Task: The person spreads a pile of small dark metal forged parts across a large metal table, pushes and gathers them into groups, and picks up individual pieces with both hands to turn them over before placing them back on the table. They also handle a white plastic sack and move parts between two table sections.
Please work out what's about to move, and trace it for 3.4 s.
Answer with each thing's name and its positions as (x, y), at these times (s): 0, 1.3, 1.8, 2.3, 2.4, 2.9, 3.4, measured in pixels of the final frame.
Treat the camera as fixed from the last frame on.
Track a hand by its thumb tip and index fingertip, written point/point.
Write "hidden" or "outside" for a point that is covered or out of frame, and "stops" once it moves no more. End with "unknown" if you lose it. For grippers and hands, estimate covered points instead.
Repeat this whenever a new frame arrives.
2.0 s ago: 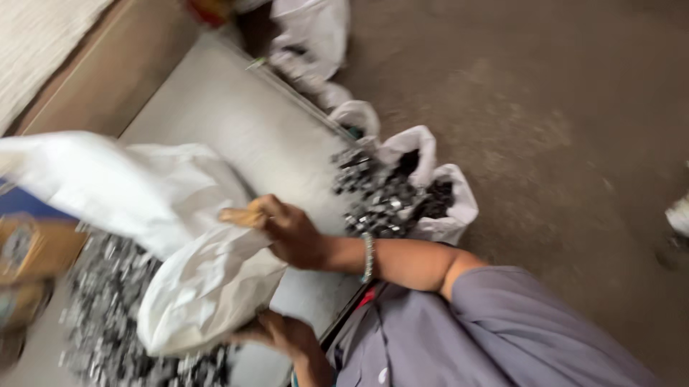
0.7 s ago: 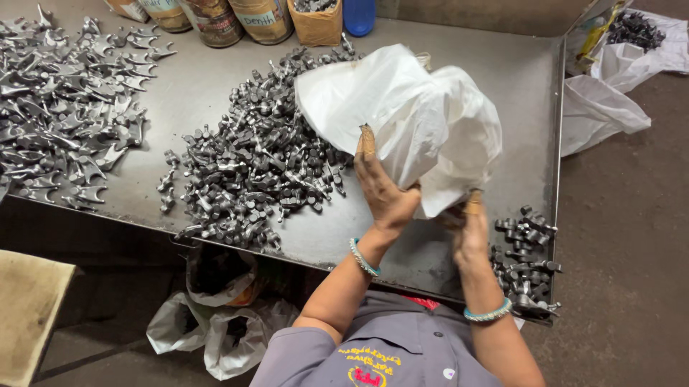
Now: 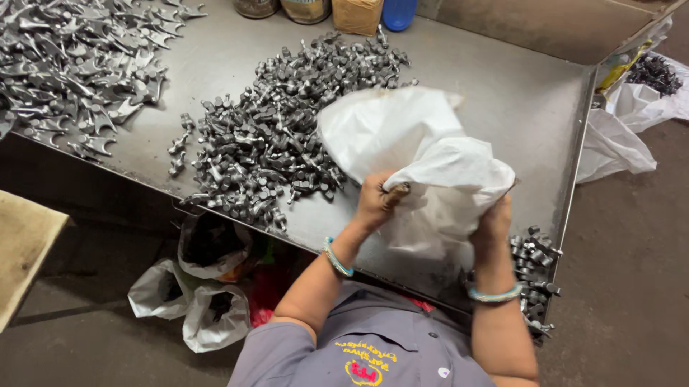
white plastic sack: (420, 161) hidden (538, 105) stops
pile of dark metal parts: (274, 134) (274, 134) (299, 106) (291, 124) (295, 128) (310, 155) (306, 151)
left hand: (413, 190)/(412, 177) (355, 65)/(337, 33) (359, 75)/(350, 39) (379, 106)/(373, 76) (381, 120)/(379, 91) (376, 162)/(388, 143) (386, 96)/(375, 49)

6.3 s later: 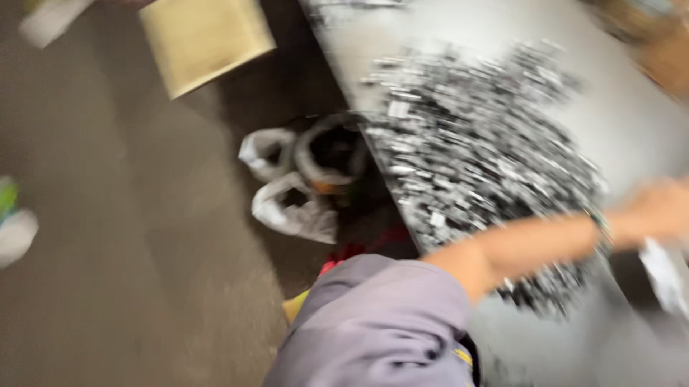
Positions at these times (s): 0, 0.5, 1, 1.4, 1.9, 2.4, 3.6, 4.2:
white plastic sack: (668, 274) outside (673, 303) stops
small dark metal part: hidden hidden (506, 313) (488, 336) (489, 336) (463, 314) hidden hidden

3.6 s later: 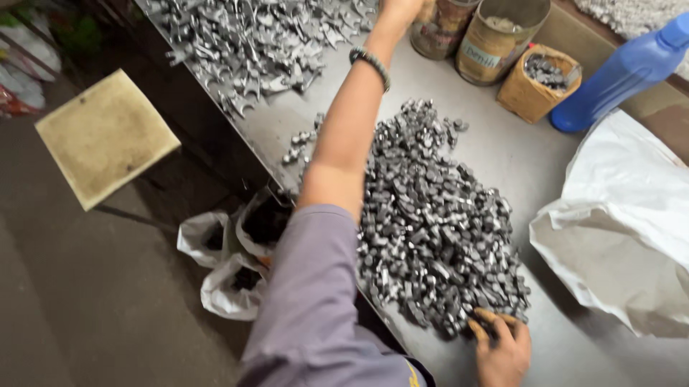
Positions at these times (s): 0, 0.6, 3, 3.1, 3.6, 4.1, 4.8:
white plastic sack: (619, 231) (619, 231) (534, 261) (555, 279) stops
small dark metal part: hidden hidden (440, 369) (439, 367) (446, 367) (414, 222) (428, 77)
left hand: (445, 6)/outside (414, 208)/(424, 173) (588, 331)/(596, 290) (565, 325)/(582, 289) (435, 376)/(451, 350) (430, 235)/(424, 220) (454, 83)/(444, 57)
right hand: (472, 323)/(483, 312) (463, 327)/(474, 315) (432, 383)/(453, 366) (431, 379)/(451, 366) (451, 382)/(462, 367) (464, 354)/(460, 348) (458, 359)/(464, 346)

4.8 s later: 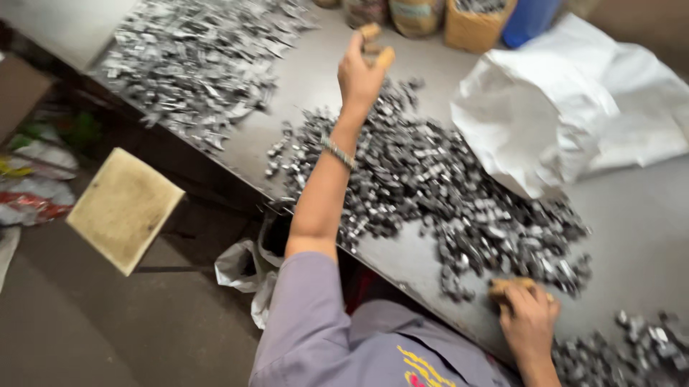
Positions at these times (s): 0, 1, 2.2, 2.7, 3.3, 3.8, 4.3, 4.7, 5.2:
white plastic sack: (560, 113) (560, 113) (560, 113) (560, 113) (560, 113) (560, 113) (560, 113) (560, 113) (583, 206)
small dark metal part: hidden (522, 316) (501, 314) (529, 329) hidden hidden hidden hidden hidden
small dark metal part: hidden hidden hidden hidden (519, 319) (507, 315) (493, 305) hidden hidden
left hand: (396, 44)/(379, 24) (523, 278)/(527, 253) (487, 302)/(493, 298) (455, 300)/(452, 272) (467, 312)/(470, 292) (489, 319)/(493, 304) (477, 286)/(468, 272) (496, 141)/(458, 87) (517, 194)/(491, 139)
right hand: (502, 303)/(503, 289) (537, 332)/(566, 319) (519, 320)/(514, 308) (505, 324)/(517, 321) (523, 328)/(531, 317) (526, 327)/(528, 307) (494, 312)/(505, 308) (490, 273)/(515, 251) (525, 303)/(534, 298)

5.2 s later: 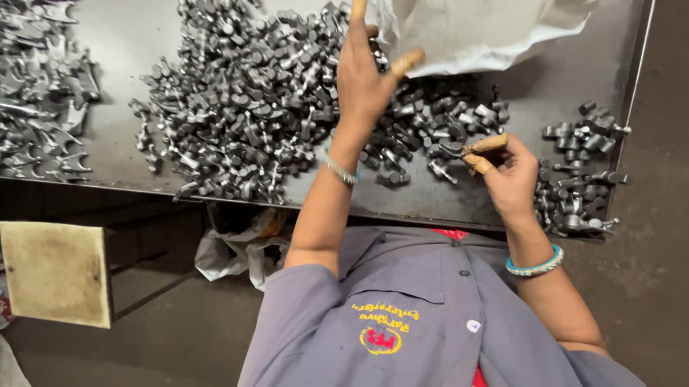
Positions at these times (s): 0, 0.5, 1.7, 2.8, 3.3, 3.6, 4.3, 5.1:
white plastic sack: (479, 32) (457, 47) stops
small dark metal part: (454, 151) (450, 178) (453, 179) hidden hidden hidden hidden hidden
small dark metal part: hidden hidden hidden hidden (463, 147) (454, 171) (456, 204) hidden
left hand: (416, 52)/(359, 2) (437, 182)/(436, 173) (444, 195)/(428, 169) outside (394, 132)/(385, 115) (437, 167)/(444, 145) (414, 163)/(417, 150) (434, 179)/(438, 164)
right hand: (470, 156)/(476, 147) (471, 176)/(468, 172) (475, 177)/(481, 170) (466, 129)/(475, 103) (453, 155)/(478, 136) (464, 177)/(465, 164) (460, 200)/(459, 179) (465, 186)/(464, 172)

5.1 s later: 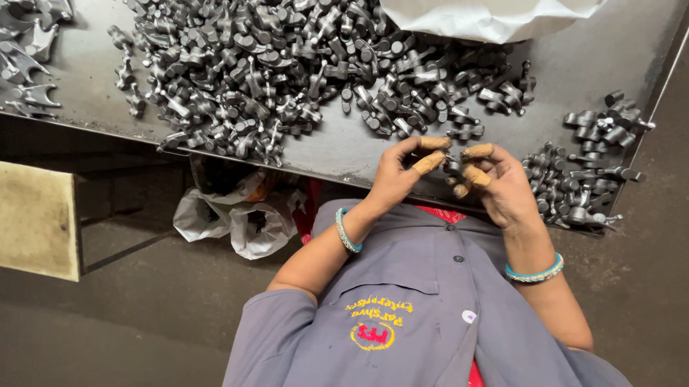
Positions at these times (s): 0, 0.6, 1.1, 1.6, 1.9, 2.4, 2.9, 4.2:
small dark metal part: (453, 168) (475, 141) hidden hidden hidden hidden hidden hidden
small dark metal part: hidden hidden (452, 149) (459, 161) (457, 182) hidden hidden hidden
small dark metal part: hidden hidden (463, 125) (463, 125) (463, 125) (465, 125) (486, 146) hidden
left hand: (439, 159)/(445, 143) (430, 152)/(425, 144) (433, 147)/(431, 131) (438, 159)/(442, 149) (429, 152)/(421, 139) (415, 150)/(408, 104) (436, 167)/(434, 135) (420, 176)/(423, 136)
right hand: (468, 169)/(468, 155) (481, 156)/(488, 128) (462, 163)/(465, 150) (480, 160)/(466, 153) (470, 171)/(468, 156) (451, 139)/(476, 121) (502, 146)/(487, 137) (455, 186)/(472, 160)

